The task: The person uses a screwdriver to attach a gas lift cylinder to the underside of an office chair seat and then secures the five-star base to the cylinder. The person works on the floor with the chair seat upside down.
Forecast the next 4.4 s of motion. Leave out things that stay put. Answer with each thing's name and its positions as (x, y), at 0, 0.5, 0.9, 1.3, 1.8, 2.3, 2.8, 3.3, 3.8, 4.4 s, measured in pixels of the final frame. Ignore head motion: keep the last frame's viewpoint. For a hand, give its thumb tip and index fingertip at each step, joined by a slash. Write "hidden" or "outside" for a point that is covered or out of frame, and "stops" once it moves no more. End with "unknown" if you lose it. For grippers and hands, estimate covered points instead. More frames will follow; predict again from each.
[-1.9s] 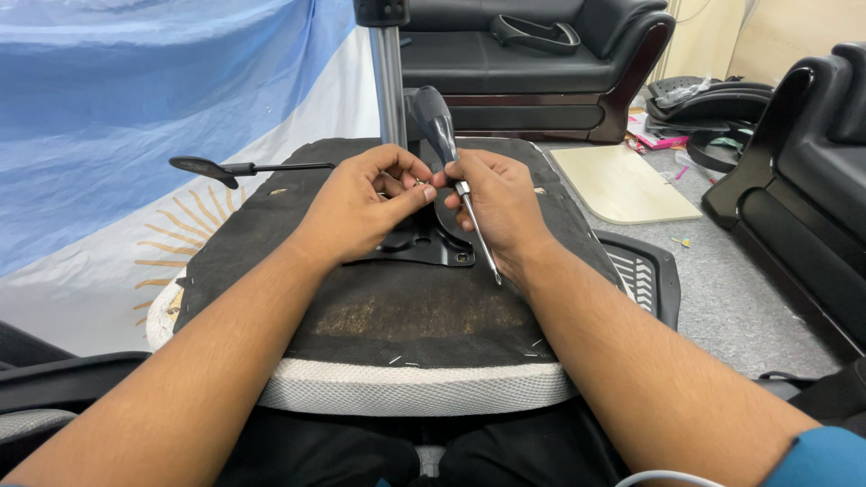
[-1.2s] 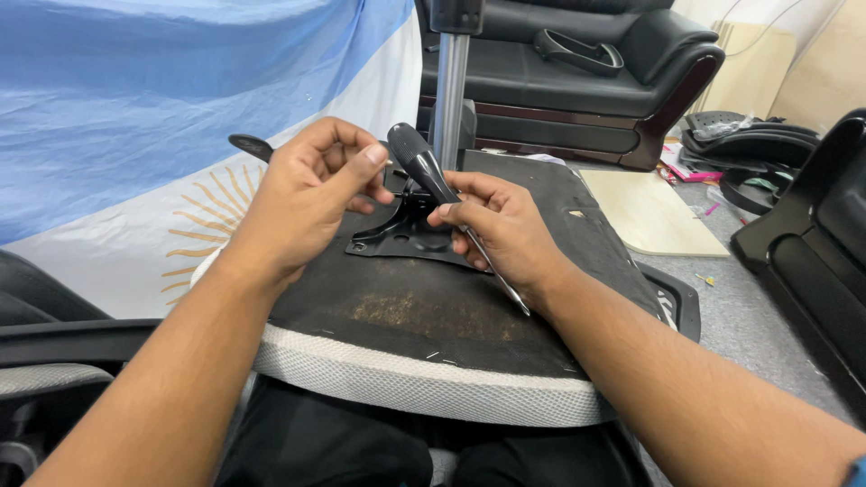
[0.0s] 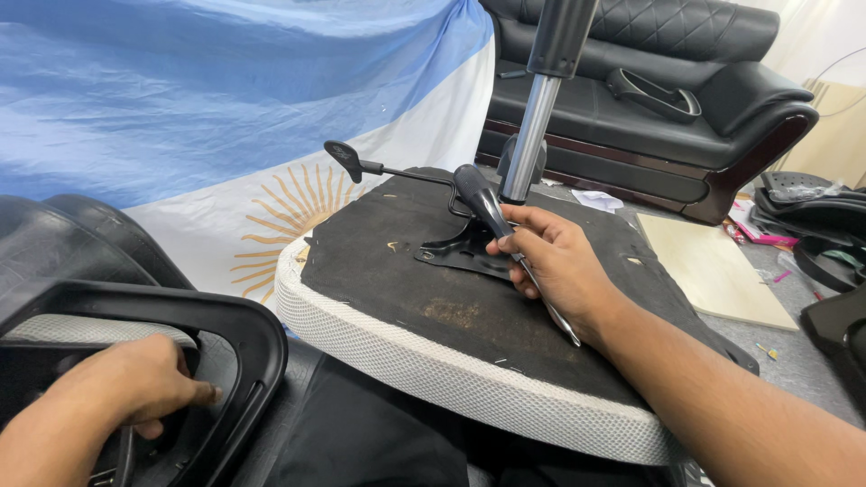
black-handled screwdriver: (509, 243) (510, 241) (521, 242) (569, 219) (562, 212) (562, 212) (589, 238) (605, 261) (620, 291) (607, 259)
office chair seat with gas lift: (487, 268) (487, 268) (487, 268) (487, 268) (487, 268) (490, 257) (502, 262) (509, 275) (527, 310) (520, 301)
left hand: (214, 396)/(167, 404) (228, 424)/(165, 405) (218, 285)/(209, 265) (398, 246)/(395, 218) (484, 210)/(465, 158) (533, 163)/(517, 183) (518, 135)/(519, 179) (523, 145)/(524, 188) (543, 196)/(536, 235) (534, 197)/(546, 198)
right hand: (506, 242)/(496, 211) (506, 241)/(496, 211) (511, 222)/(500, 206) (579, 187)/(569, 199) (572, 194)/(564, 196) (570, 196)/(563, 197) (599, 219)/(592, 214) (616, 239)/(610, 240) (631, 269)/(622, 249) (626, 224)/(597, 219)

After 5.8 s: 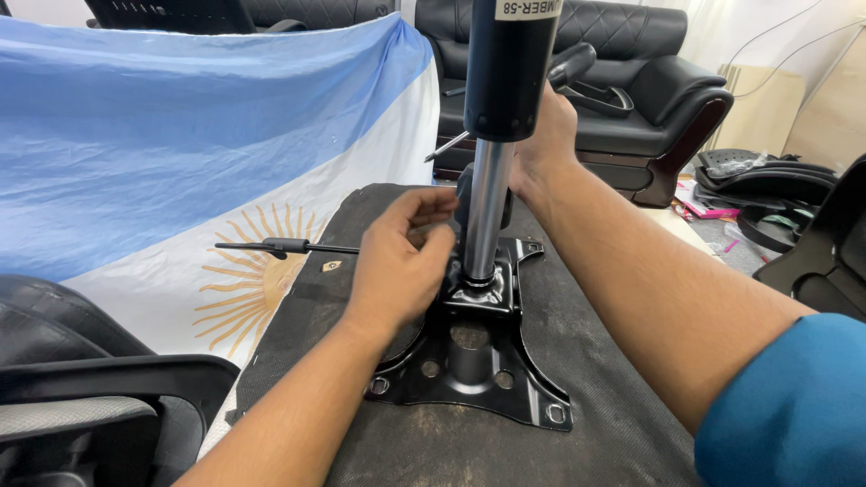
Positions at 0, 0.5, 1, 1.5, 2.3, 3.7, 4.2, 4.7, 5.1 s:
black-handled screwdriver: (545, 82) (445, 134) (421, 169) (412, 179) (412, 183) (414, 186) (415, 187) (412, 186) (408, 184)
left hand: (445, 224)/(452, 192) (408, 191)/(413, 185) (424, 227)/(426, 226) (411, 235)/(421, 234) (410, 237)/(416, 237) (414, 228)/(421, 225) (420, 231)/(417, 229) (411, 227)/(419, 228) (412, 232)/(411, 229)
right hand: (522, 60)/(506, 80) (427, 102)/(438, 107) (408, 147)/(427, 134) (401, 146)/(419, 129) (411, 157)/(422, 129) (405, 128)/(408, 91) (399, 122)/(407, 100) (407, 116)/(400, 97) (405, 128)/(392, 89)

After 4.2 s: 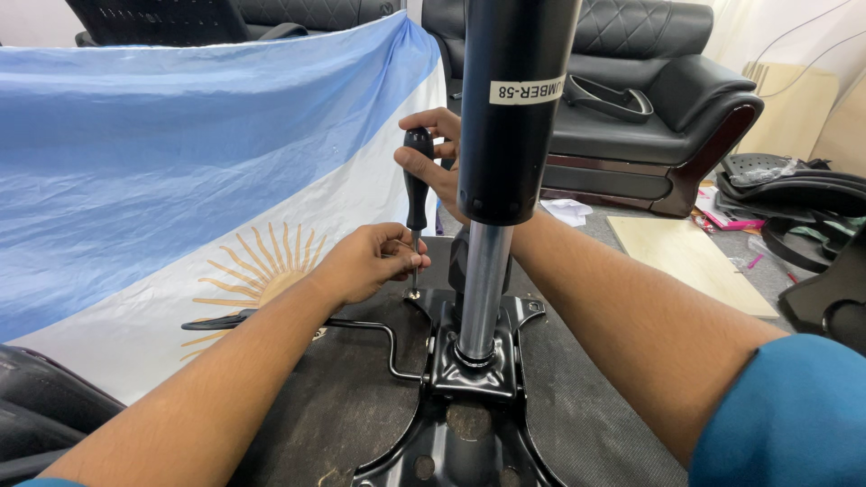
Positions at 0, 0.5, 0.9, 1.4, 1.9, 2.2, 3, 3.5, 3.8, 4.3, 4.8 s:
left hand: (423, 260)/(420, 257) (413, 256)/(422, 256) (414, 261)/(413, 258) (416, 260)/(406, 261) (405, 257)/(415, 248) (416, 258)/(401, 255) (414, 259)/(404, 247) (417, 259)/(409, 246) (419, 257)/(413, 256) (409, 255)/(419, 235) (415, 260)/(416, 250)
right hand: (399, 153)/(407, 128) (407, 145)/(400, 123) (405, 160)/(391, 118) (403, 183)/(387, 119) (394, 188)/(391, 118) (388, 187)/(393, 115) (386, 190)/(393, 121) (393, 188)/(409, 116) (386, 197)/(399, 149) (411, 182)/(419, 123) (388, 176)/(416, 161)

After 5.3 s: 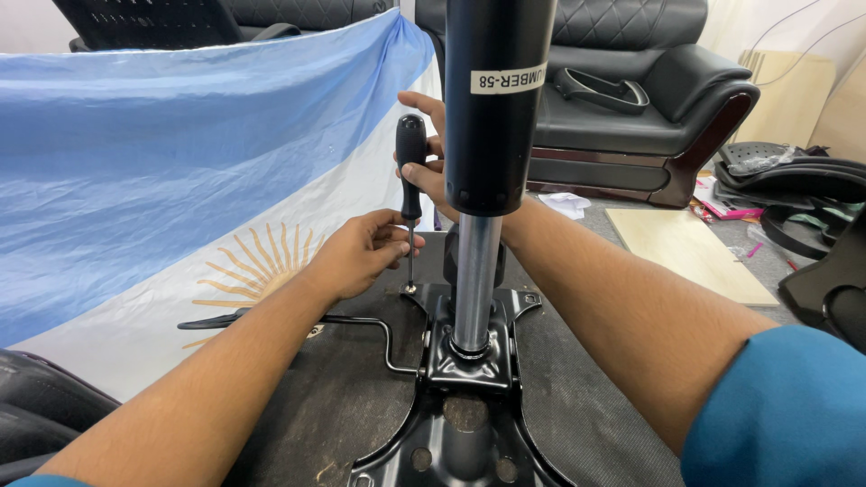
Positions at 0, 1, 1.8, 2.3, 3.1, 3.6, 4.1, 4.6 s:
left hand: (407, 245)/(415, 226) (405, 240)/(413, 230) (407, 247)/(416, 225) (415, 240)/(416, 234) (413, 245)/(415, 237) (413, 253)/(412, 248) (414, 247)/(408, 246) (411, 249)/(405, 242)
right hand: (405, 172)/(405, 96) (398, 164)/(404, 100) (406, 164)/(412, 95) (402, 162)/(405, 91) (405, 167)/(409, 89) (382, 184)/(401, 171) (401, 198)/(410, 186) (405, 208)/(418, 178)

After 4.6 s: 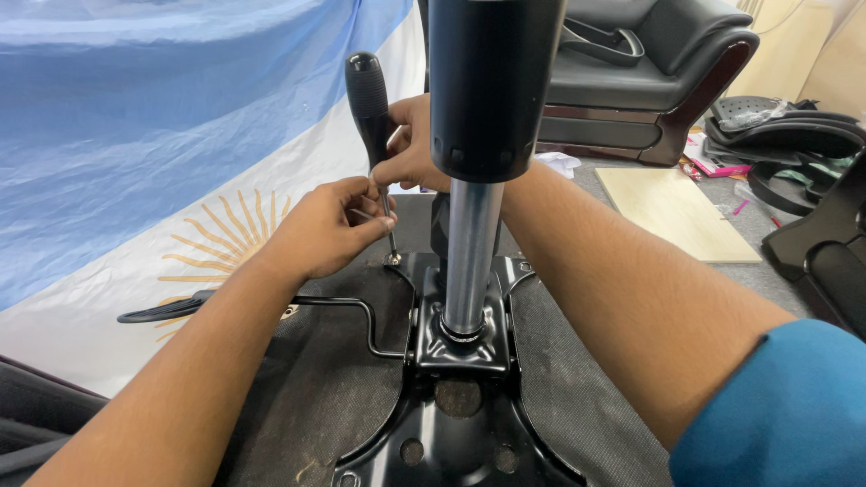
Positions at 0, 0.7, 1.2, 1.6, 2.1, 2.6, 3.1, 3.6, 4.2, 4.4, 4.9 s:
left hand: (389, 223)/(381, 216) (387, 221)/(383, 215) (393, 221)/(388, 214) (380, 219)/(393, 198) (387, 220)/(390, 208) (389, 218)/(391, 219) (394, 226)/(382, 221) (387, 223)/(392, 212) (393, 227)/(380, 220) (388, 225)/(391, 209) (392, 221)/(383, 211)
right hand: (380, 178)/(394, 143) (377, 171)/(385, 149) (362, 159)/(400, 158) (369, 170)/(373, 137) (358, 169)/(392, 156) (379, 178)/(383, 144) (351, 171)/(399, 171) (383, 173)/(391, 150) (363, 173)/(389, 163) (379, 177)/(382, 152) (354, 165)/(390, 146)

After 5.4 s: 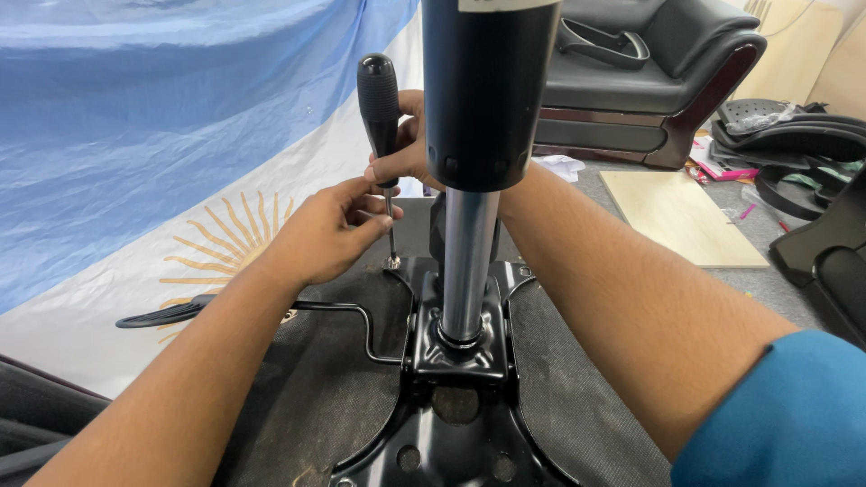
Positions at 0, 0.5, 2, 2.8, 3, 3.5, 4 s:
left hand: (388, 222)/(391, 196) (394, 222)/(381, 221) (393, 223)/(385, 221) (395, 224)/(383, 216) (397, 225)/(382, 219) (394, 223)/(390, 214) (392, 222)/(383, 219)
right hand: (367, 179)/(378, 142) (366, 163)/(390, 129) (371, 157)/(384, 113) (365, 165)/(390, 135) (360, 165)/(378, 146) (378, 156)/(389, 100) (364, 166)/(379, 140)

